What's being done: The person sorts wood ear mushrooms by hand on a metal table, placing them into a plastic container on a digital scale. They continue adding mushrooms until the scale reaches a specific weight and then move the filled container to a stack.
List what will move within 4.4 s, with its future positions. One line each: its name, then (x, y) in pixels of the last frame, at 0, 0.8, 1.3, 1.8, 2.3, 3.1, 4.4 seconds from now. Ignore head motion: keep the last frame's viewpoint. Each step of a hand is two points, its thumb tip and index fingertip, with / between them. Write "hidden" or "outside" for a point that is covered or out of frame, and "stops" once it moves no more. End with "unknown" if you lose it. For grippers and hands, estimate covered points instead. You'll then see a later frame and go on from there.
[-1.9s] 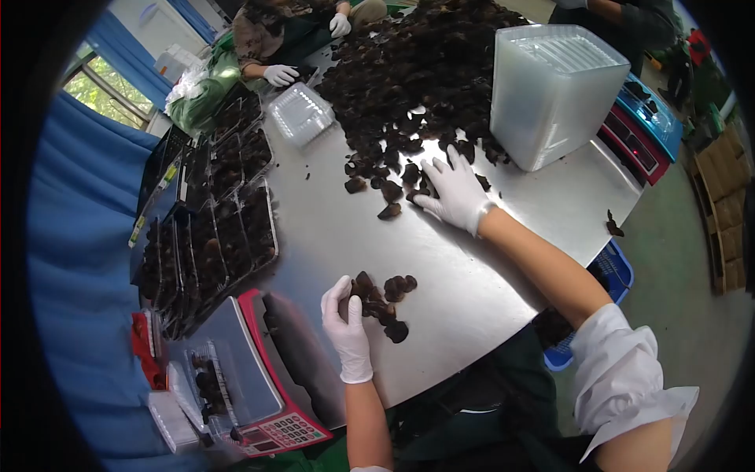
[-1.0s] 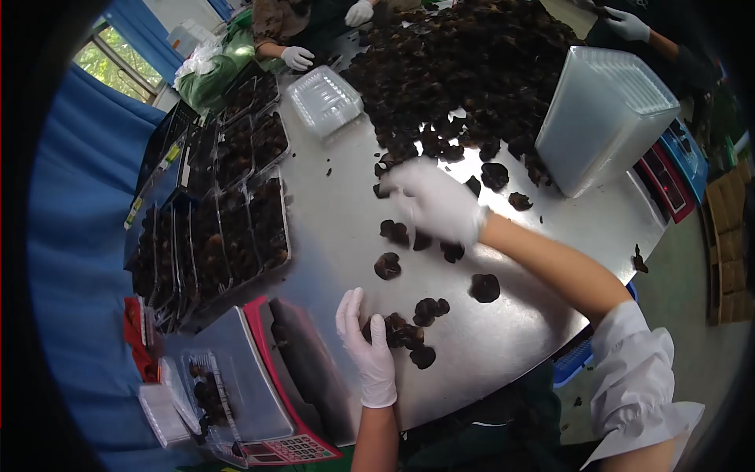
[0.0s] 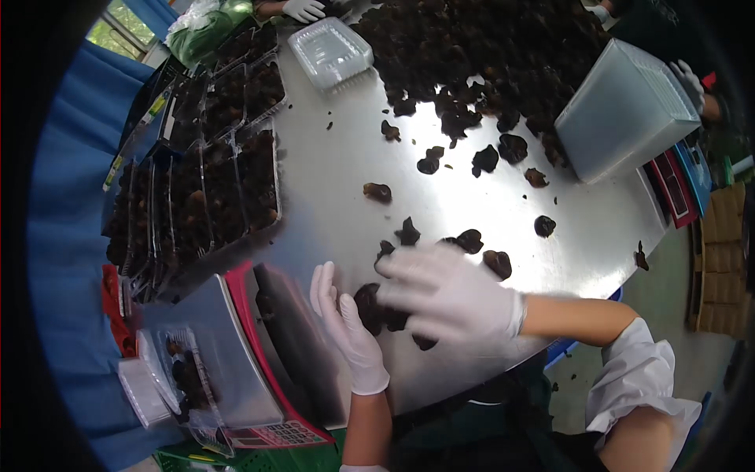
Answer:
bunch of wood ear mushrooms: (383, 309) (406, 314) stops
left hand: (344, 293)/(328, 266) (340, 298)/(339, 270) (378, 296)/(375, 281) (371, 297)/(367, 279) (360, 294)/(357, 277) (304, 308)/(310, 282) (389, 323)/(371, 290)
right hand: (413, 327)/(388, 292) (417, 264)/(406, 233) (378, 214)/(369, 200) (422, 177)/(421, 153) (585, 241)/(590, 240) (569, 223)/(568, 220) (413, 323)/(392, 298)

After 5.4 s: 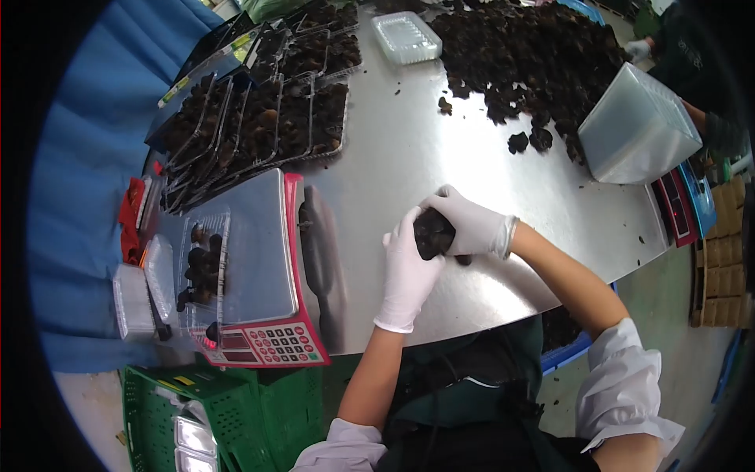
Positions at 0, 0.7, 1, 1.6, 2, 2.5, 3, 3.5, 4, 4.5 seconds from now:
bunch of wood ear mushrooms: (433, 232) (187, 267) (203, 275) (214, 268) stops
small brown wood ear mushroom: (464, 258) (464, 258) (464, 258) (453, 246) hidden hidden hidden hidden hidden hidden
left hand: (440, 256)/(420, 209) (191, 295)/(157, 265) (207, 333)/(168, 295) (193, 342)/(177, 324) (278, 357)/(266, 344) (417, 268)/(421, 245) (446, 218)/(452, 204) (444, 216)/(452, 202) (430, 196)/(407, 172) (416, 195)/(412, 175)
right hand: (448, 257)/(422, 214) (190, 271)/(167, 260) (203, 255)/(168, 250) (424, 266)/(422, 246) (232, 261)/(224, 250) (360, 176)/(366, 140) (513, 65)/(517, 58) (509, 90)/(511, 74) (482, 214)/(473, 185) (507, 234)/(503, 207)

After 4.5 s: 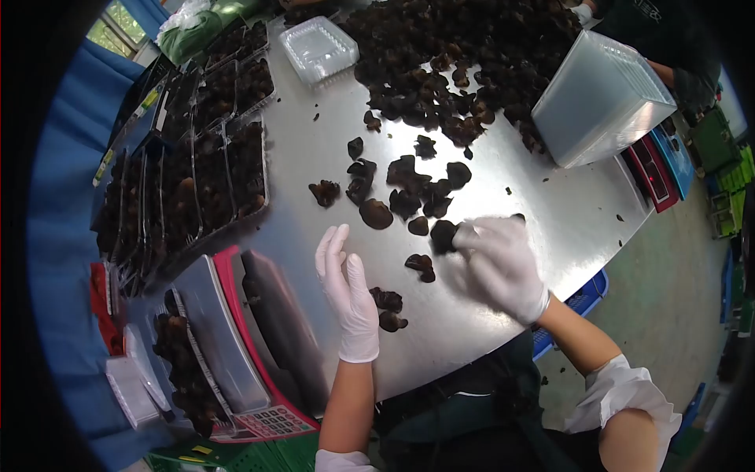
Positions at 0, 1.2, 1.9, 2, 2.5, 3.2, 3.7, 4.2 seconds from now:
dark wood ear mushroom: hidden (491, 270) (504, 300) (523, 302) hidden hidden hidden hidden
left hand: (353, 254)/(345, 228) (339, 252)/(341, 229) (340, 254)/(344, 232) (340, 252)/(344, 231) (346, 252)/(346, 233) (349, 253)/(352, 235) (336, 252)/(342, 233) (307, 253)/(312, 234)
right hand: (468, 268)/(458, 238) (500, 273)/(483, 242) (527, 297)/(489, 260) (529, 291)/(509, 269) (503, 243)/(504, 221) (430, 191)/(412, 166) (414, 197)/(386, 190) (372, 189)/(355, 193)

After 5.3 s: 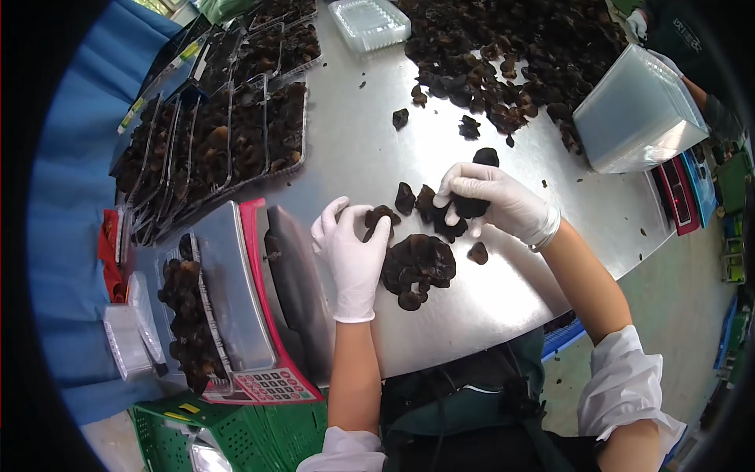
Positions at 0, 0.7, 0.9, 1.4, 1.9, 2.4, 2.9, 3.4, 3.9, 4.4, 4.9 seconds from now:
left hand: (382, 222)/(366, 214) (560, 354)/(567, 323) (434, 275)/(438, 256) (401, 254)/(393, 223) (394, 217)/(393, 202) (382, 214)/(379, 199) (379, 214)/(377, 197) (381, 213)/(379, 197) (375, 213)/(375, 197) stops
right hand: (452, 179)/(446, 194) (612, 318)/(611, 299) (620, 316)/(630, 308) (462, 235)/(463, 190) (455, 256)/(448, 224) (461, 143)/(460, 127) (436, 216)/(433, 187) (422, 126)/(412, 104) (490, 143)/(492, 143) (638, 228)/(644, 217) (437, 91)/(437, 71)

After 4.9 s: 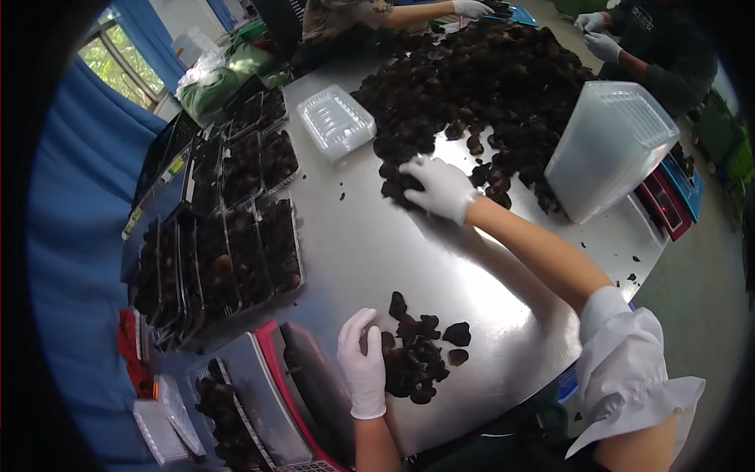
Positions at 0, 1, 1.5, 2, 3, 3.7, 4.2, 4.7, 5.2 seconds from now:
bunch of dark wood ear mushrooms: (413, 363) (413, 363) (413, 363) (413, 363) (413, 356) (419, 364) (430, 356) (425, 365) (419, 361)
left hand: (374, 330)/(372, 314) (364, 324)/(357, 308) (347, 326)/(349, 311) (322, 331)/(331, 311) (353, 333)/(354, 307) (330, 329)/(342, 309) (386, 338)/(378, 311) (386, 364)/(379, 338) (436, 394)/(381, 355)
right hand: (410, 194)/(406, 172) (401, 331)/(392, 291) (477, 290)/(471, 259) (491, 314)/(476, 291) (386, 335)/(376, 325) (425, 341)/(407, 335) (622, 327)/(625, 301) (410, 338)/(401, 310) (446, 386)/(399, 340)

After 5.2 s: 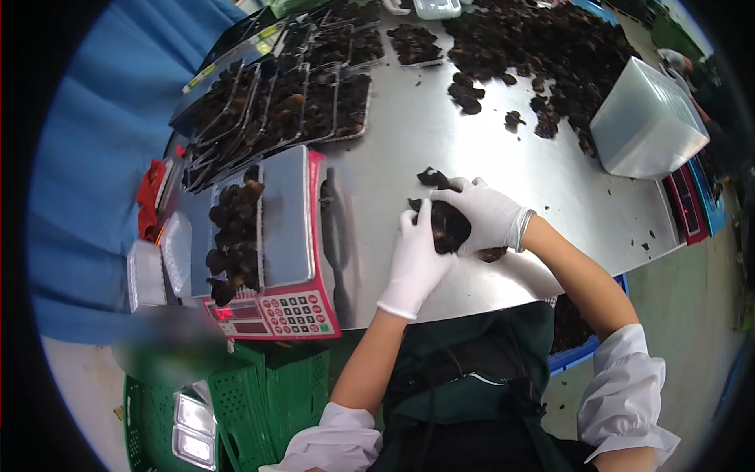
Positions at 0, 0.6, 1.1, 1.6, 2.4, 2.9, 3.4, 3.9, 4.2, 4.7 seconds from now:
bunch of dark wood ear mushrooms: (446, 224) (475, 192) (286, 197) (245, 220) stops
left hand: (454, 257)/(419, 196) (421, 231)/(414, 189) (444, 237)/(410, 204) (436, 240)/(410, 208) (435, 240)/(409, 207) (257, 351)/(261, 343) (182, 272)/(182, 260) (200, 257)/(202, 252) (193, 252)/(196, 245) (205, 253)/(212, 253)
right hand: (465, 253)/(438, 191) (482, 197)/(464, 182) (268, 222)/(243, 220) (207, 213)/(196, 191) (250, 180)/(248, 180) (336, 174)/(324, 172) (291, 210)/(283, 194) (261, 229)/(281, 235) (268, 220)/(284, 231) (257, 226)/(277, 233)

